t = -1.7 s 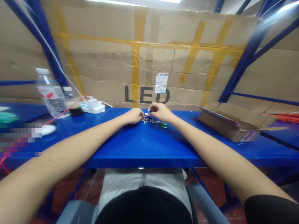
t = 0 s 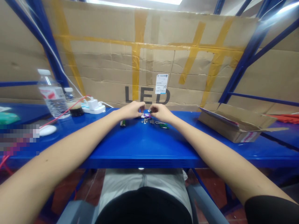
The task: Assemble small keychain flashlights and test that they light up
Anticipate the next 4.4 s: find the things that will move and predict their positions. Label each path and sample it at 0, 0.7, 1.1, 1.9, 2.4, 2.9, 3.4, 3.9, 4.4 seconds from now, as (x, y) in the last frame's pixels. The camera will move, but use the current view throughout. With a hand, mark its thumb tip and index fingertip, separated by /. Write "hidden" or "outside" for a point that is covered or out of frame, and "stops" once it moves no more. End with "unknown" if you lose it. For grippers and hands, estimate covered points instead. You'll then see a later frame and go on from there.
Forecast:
left hand: (141, 114)/(145, 112) (148, 109)/(153, 106) (149, 116)/(150, 115) (144, 110)/(147, 109) (145, 108)/(148, 108) (146, 108)/(145, 111) (146, 109)/(146, 111) (148, 107)/(148, 110) (149, 109)/(149, 111)
right hand: (153, 114)/(150, 113) (152, 113)/(150, 111) (153, 112)/(153, 110) (153, 114)/(151, 112) (151, 114)/(148, 113) (153, 110)/(147, 108) (154, 109)/(149, 110) (149, 111)/(154, 106) (151, 109)/(153, 112)

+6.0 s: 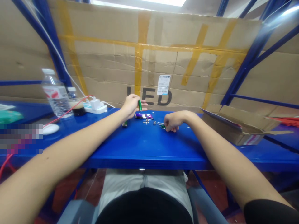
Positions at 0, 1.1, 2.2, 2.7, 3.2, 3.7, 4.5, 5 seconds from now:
green mini flashlight barrel: (140, 105) (152, 113) (141, 118) (143, 116) (145, 108) (146, 108) stops
flashlight end cap with keychain clip: (163, 127) (157, 126) (145, 122) (146, 120) (152, 108) (151, 108) (155, 107) (155, 106)
left hand: (142, 97)/(139, 97) (151, 114)/(154, 113) (143, 120)/(141, 120) (142, 119)/(143, 119) (141, 111)/(142, 109) (149, 105)/(147, 108) (136, 88)/(150, 96) (136, 88)/(150, 97)
right hand: (164, 135)/(170, 131) (162, 129)/(160, 126) (148, 122)/(145, 125) (150, 121)/(146, 123) (155, 107)/(152, 107) (149, 109)/(148, 111) (151, 107)/(153, 108) (151, 107)/(153, 108)

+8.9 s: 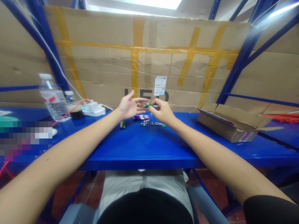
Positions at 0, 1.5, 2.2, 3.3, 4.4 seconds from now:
green mini flashlight barrel: (148, 106) (147, 116) (146, 117) (143, 119) (141, 121)
green mini flashlight barrel: (124, 124) (124, 124) (124, 124) (124, 124) (152, 112)
flashlight end cap with keychain clip: (155, 106) (152, 116) (151, 117) (151, 119) (149, 122)
left hand: (134, 89)/(149, 99) (146, 116)/(144, 117) (144, 117)/(142, 119) (137, 119)/(136, 117) (139, 119)/(138, 119)
right hand: (150, 107)/(154, 108) (151, 117)/(150, 117) (150, 117)/(149, 117) (152, 115)/(149, 116) (151, 116)/(149, 114)

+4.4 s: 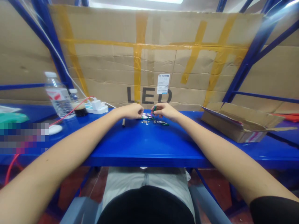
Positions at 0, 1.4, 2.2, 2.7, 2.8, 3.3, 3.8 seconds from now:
green mini flashlight barrel: (155, 110) (156, 111) (154, 114) (152, 112) (151, 113) (152, 112) (151, 115)
left hand: (141, 117)/(141, 117) (143, 111)/(147, 111) (148, 110)/(148, 110) (148, 107)/(150, 108) (147, 108)/(149, 109) (150, 108)/(152, 108) (146, 110)/(148, 110)

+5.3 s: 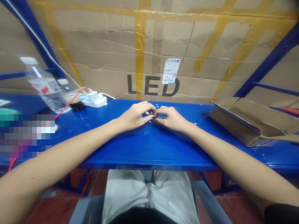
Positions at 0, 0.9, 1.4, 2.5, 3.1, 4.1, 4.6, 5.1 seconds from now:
green mini flashlight barrel: (156, 116) (156, 115) (155, 115) (151, 114) (149, 113) (152, 112) (152, 111) (153, 115)
flashlight end cap with keychain clip: (165, 120) (165, 120) (165, 120) (165, 120) (159, 117) stops
left hand: (153, 115)/(156, 113) (147, 119)/(149, 120) (142, 120)/(145, 123) (151, 110)/(150, 109) (148, 109)/(150, 107) (154, 114)/(154, 113) (153, 113)/(154, 113) (155, 116)/(156, 116)
right hand: (155, 118)/(151, 119) (157, 117)/(154, 115) (156, 118)/(153, 117) (164, 106)/(161, 108) (159, 118)/(157, 121) (157, 111)/(156, 113) (153, 111)/(157, 113) (155, 114)/(160, 115)

